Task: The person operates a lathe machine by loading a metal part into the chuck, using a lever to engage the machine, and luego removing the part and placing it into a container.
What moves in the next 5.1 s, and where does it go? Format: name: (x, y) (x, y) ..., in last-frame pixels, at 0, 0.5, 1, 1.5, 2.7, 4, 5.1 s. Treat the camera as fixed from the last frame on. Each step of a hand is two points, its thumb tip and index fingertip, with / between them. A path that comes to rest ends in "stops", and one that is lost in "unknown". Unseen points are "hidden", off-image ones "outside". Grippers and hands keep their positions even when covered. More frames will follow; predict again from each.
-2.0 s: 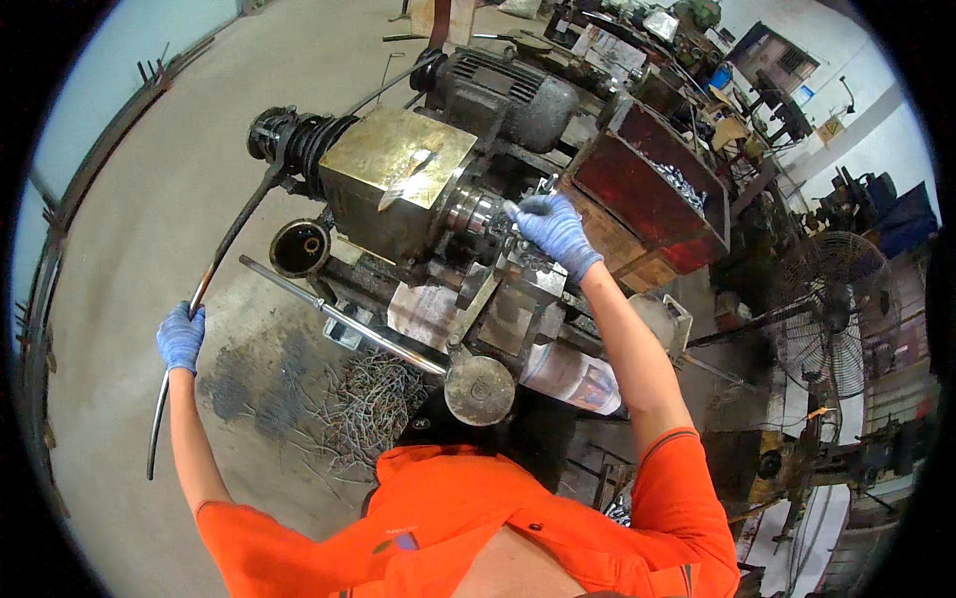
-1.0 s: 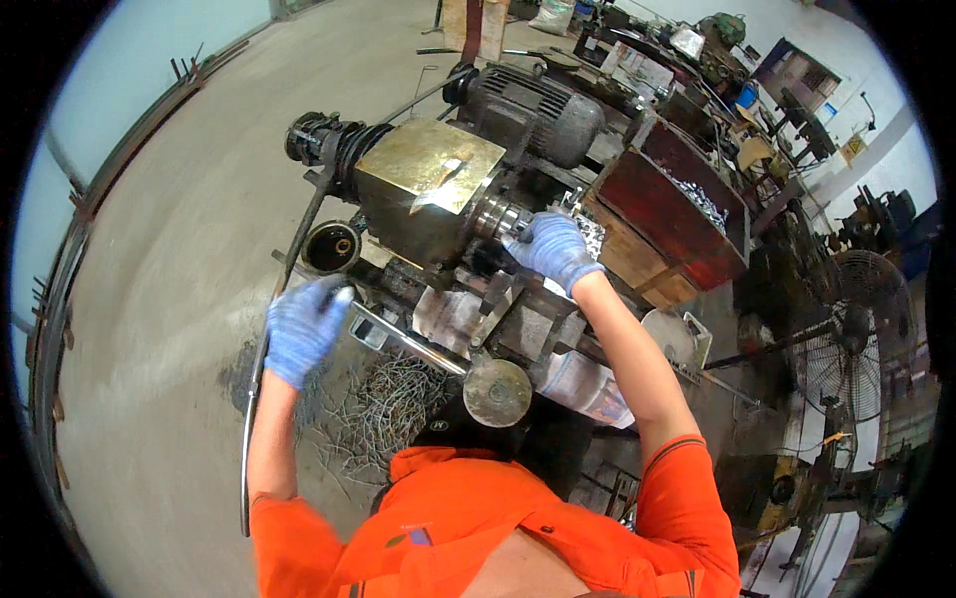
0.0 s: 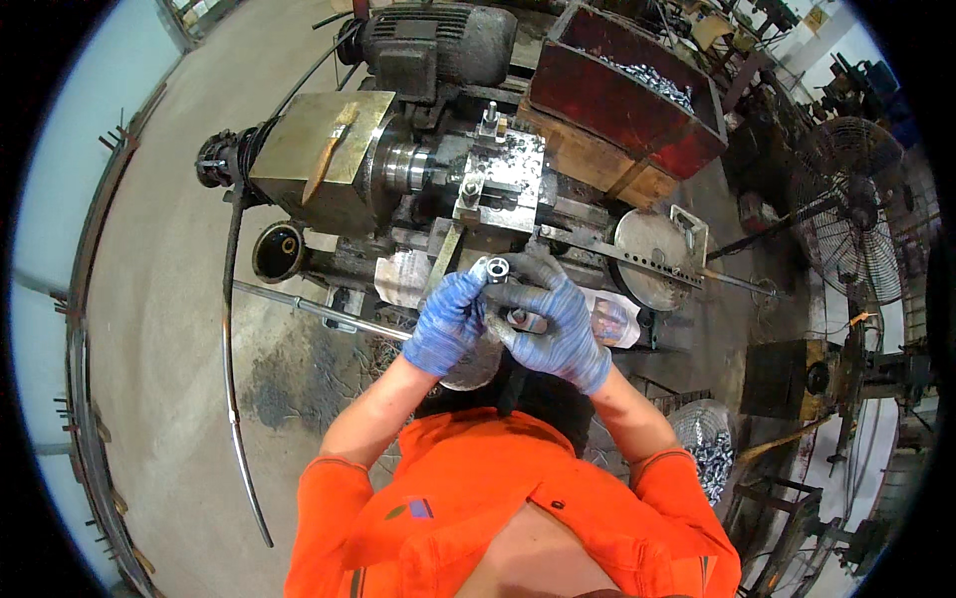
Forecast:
wooden-handled brush: (329, 152) (329, 152) (329, 151) (325, 169) (321, 184) (310, 165) (319, 153)
small shiny metal part: (497, 269) (562, 214) hidden hidden hidden hidden hidden
left hand: (481, 270)/(506, 271) (411, 265)/(433, 282) (327, 192)/(308, 165) (302, 180)/(299, 165) (304, 211)/(298, 196) (309, 188)/(303, 174) (381, 271)/(374, 274)
right hand: (494, 324)/(492, 296) (561, 256)/(563, 233) (605, 168)/(613, 138) (621, 275)/(623, 262) (602, 313)/(602, 303) (628, 320)/(626, 312) (669, 306)/(664, 313)

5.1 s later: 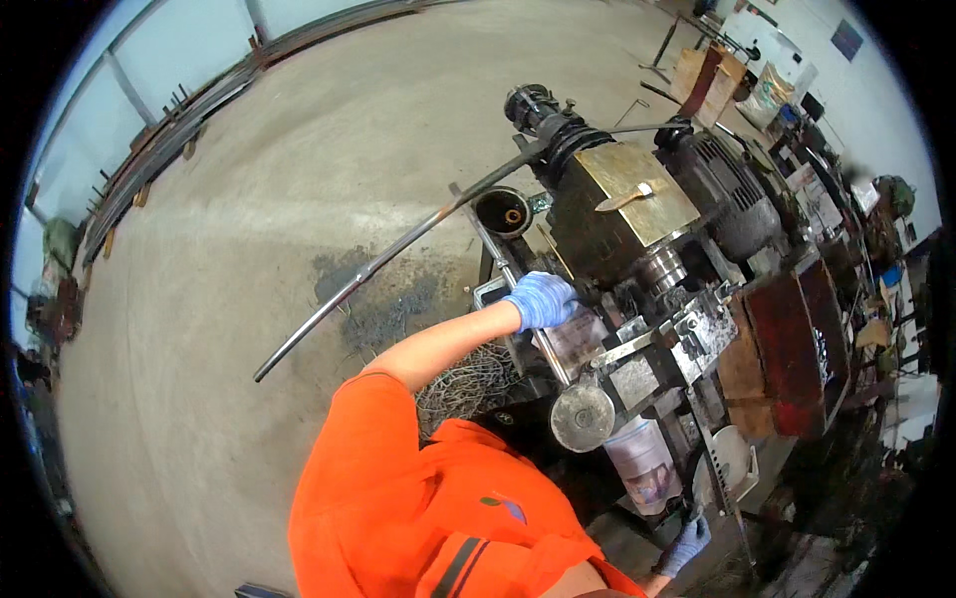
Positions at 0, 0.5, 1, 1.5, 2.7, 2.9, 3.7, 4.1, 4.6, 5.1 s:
long curved metal lever: (411, 236) (411, 236) (411, 236) (411, 236) (411, 236) (411, 236) (454, 209) (443, 214) (413, 162) (439, 188)
small shiny metal part: hidden hidden hidden hidden hidden (654, 374) hidden hidden hidden (679, 293)
left hand: (576, 306)/(564, 301) (562, 290)/(557, 283) (553, 272)/(546, 269) (555, 273)/(549, 269) (661, 420)/(649, 405) (619, 357)/(618, 336) (415, 251)/(400, 240) (382, 269)/(366, 264) (350, 184)/(351, 172) (491, 307)/(485, 295)
right hand: (699, 508)/(689, 511) outside (599, 595)/outside (612, 596)/outside (634, 442)/(652, 428) (635, 403)/(650, 385) (653, 300)/(666, 306) (651, 292)/(671, 298) (657, 291)/(671, 302) (734, 434)/(739, 437)

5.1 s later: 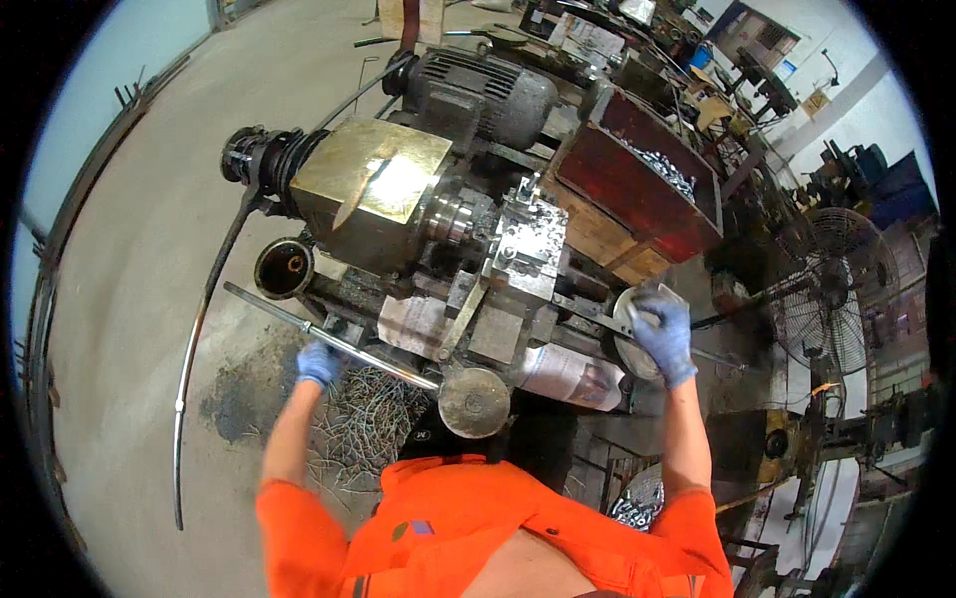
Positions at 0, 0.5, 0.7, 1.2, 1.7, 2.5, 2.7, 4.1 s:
steel feed lever on large disc: (719, 359) (716, 357) (713, 359) (690, 435) (678, 449) (676, 449) (676, 450) (668, 457)
lathe tool carriage block: (529, 242) (529, 242) (526, 245) (517, 240) (515, 239) (518, 238) (518, 240) (509, 236)
left hand: (341, 352)/(329, 345) (290, 336)/(284, 330) (261, 313)/(261, 310) (316, 283)/(304, 285) (312, 280)/(300, 280) stops
right hand: (629, 310)/(637, 308) (700, 355)/(712, 347) (700, 367)/(714, 356) (687, 440)/(697, 445) (679, 502)/(688, 506) (675, 504)/(685, 508) (676, 503)/(685, 509) (669, 507)/(678, 515)

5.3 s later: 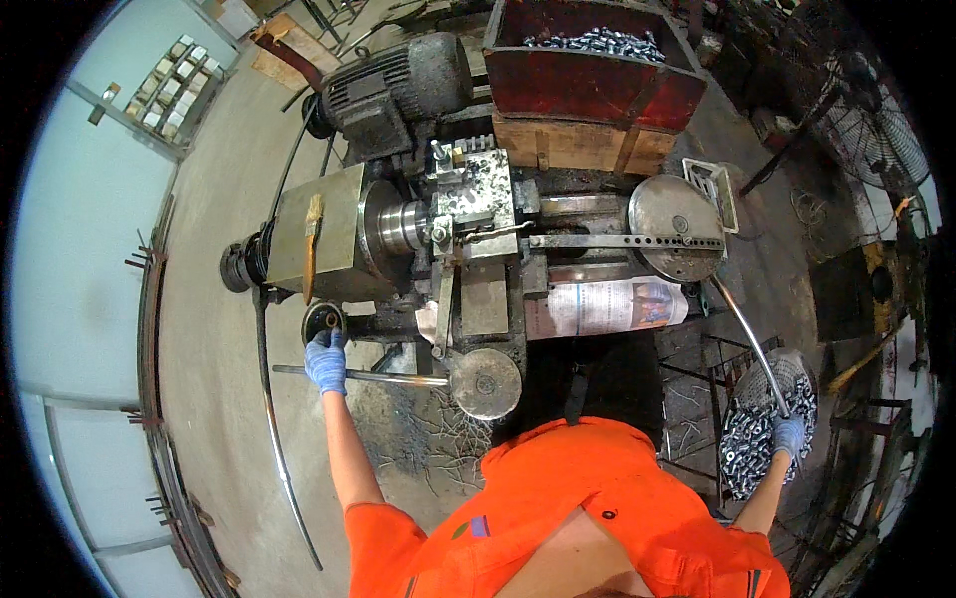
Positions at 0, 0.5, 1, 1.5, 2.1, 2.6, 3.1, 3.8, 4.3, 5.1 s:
steel feed lever on large disc: (763, 362) (762, 362) (761, 363) (759, 364) (759, 362) (779, 316) (771, 205) stops
lathe tool carriage block: (475, 203) (474, 202) (474, 202) (473, 202) (471, 204) (473, 210) (514, 201) (469, 213) stops
left hand: (336, 331)/(331, 333) (335, 331)/(330, 333) (336, 331)/(331, 333) (336, 330)/(331, 333) (337, 332)/(332, 334) (335, 335)/(333, 340) (343, 330)/(339, 334) (343, 327)/(342, 332) (300, 372)/(309, 367) (407, 370)/(402, 374)
right hand: (778, 415)/(789, 421) (777, 417)/(789, 423) (776, 418)/(786, 424) (775, 422)/(784, 426) (769, 415)/(783, 412) (764, 301)/(778, 286) (741, 221)/(761, 195) (482, 300)/(481, 265) (622, 312)/(622, 300) (608, 310)/(609, 296)

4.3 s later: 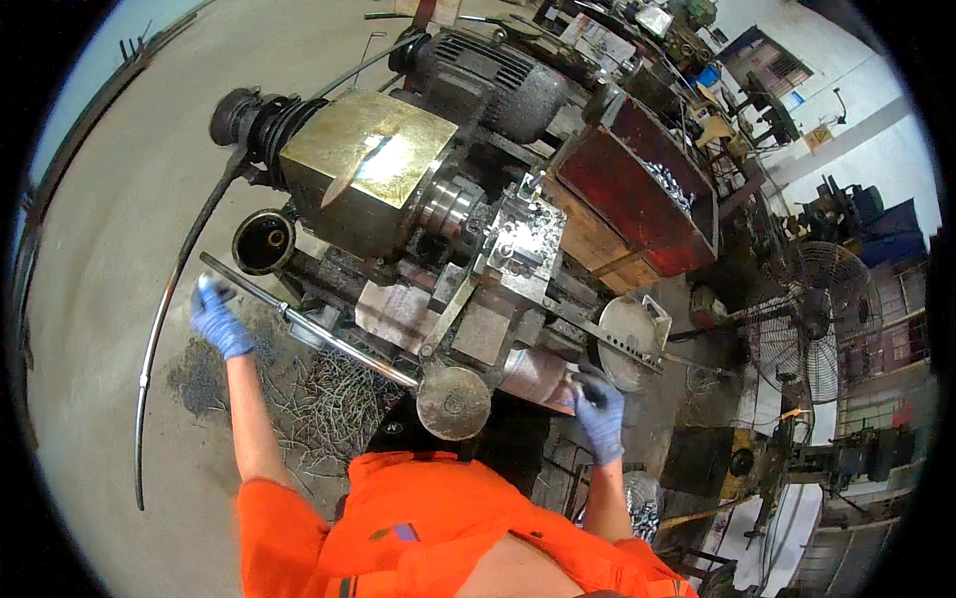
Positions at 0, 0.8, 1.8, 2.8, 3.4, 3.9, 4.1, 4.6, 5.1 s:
long curved metal lever: (166, 296) (166, 296) (166, 296) (211, 309) (211, 273) (197, 318) stops
wooden-handled brush: (354, 167) (354, 167) (354, 167) (354, 167) (354, 167) (363, 156) (415, 210) (450, 254) (378, 155)
small shiny metal part: hidden (588, 390) hidden hidden hidden hidden (586, 412) (591, 414) (609, 427)
left hand: (219, 276)/(228, 275) (312, 333)/(303, 334) (265, 329)/(257, 324) (219, 348)/(203, 362) (220, 309)/(200, 281) (358, 200)/(352, 168) (398, 243)/(400, 216) (441, 273)/(440, 256) (363, 193)/(359, 164)
right hand: (572, 387)/(574, 378) (570, 382)/(573, 371) (481, 210)/(486, 211) (443, 234)/(469, 226) (595, 188)/(610, 190) (553, 368)/(563, 354) (565, 402)/(574, 392) (574, 405)/(581, 394) (590, 417)/(597, 413)

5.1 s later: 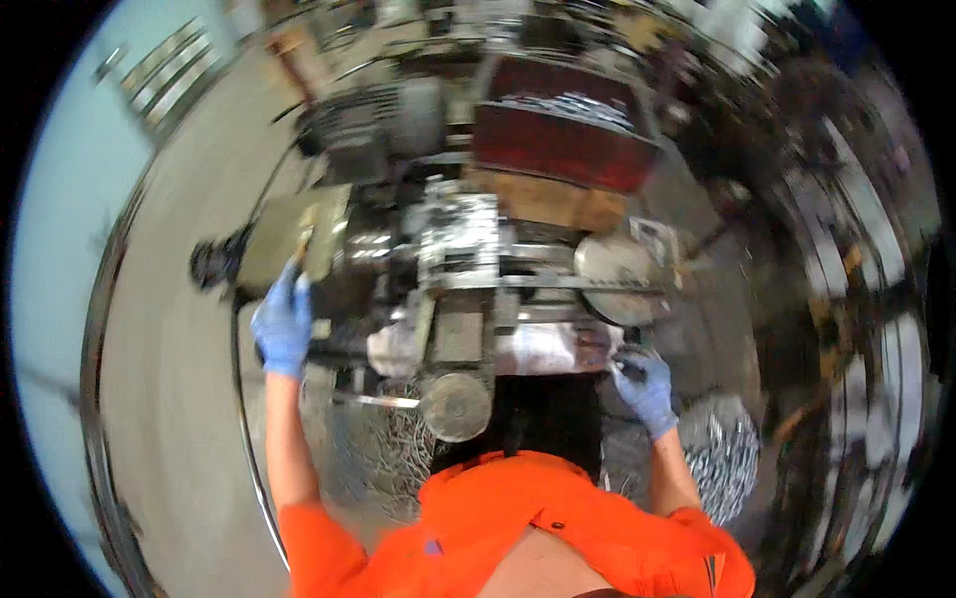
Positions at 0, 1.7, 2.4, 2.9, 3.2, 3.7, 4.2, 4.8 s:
long curved metal lever: (239, 381) (239, 381) (228, 406) (228, 431) (193, 412) stops
small shiny metal part: (630, 369) (524, 279) (444, 261) (395, 251) stops
steel feed lever on small disc: (351, 398) (351, 398) (351, 398) (351, 398) (351, 398) (351, 398) (351, 398) (323, 391)
left hand: (301, 279)/(290, 259) (290, 349)/(287, 348) (258, 439)/(246, 438) (265, 477)/(255, 477) (211, 462)/(206, 462) (262, 413)/(260, 410) (322, 392)/(315, 391) (300, 349)/(293, 352)
right hand: (611, 367)/(616, 360) (538, 326)/(538, 296) (375, 269)/(399, 249) (346, 239)/(374, 238) (351, 235)/(378, 235) (468, 209)/(481, 205) (675, 258)/(679, 256) (703, 289)/(716, 272)

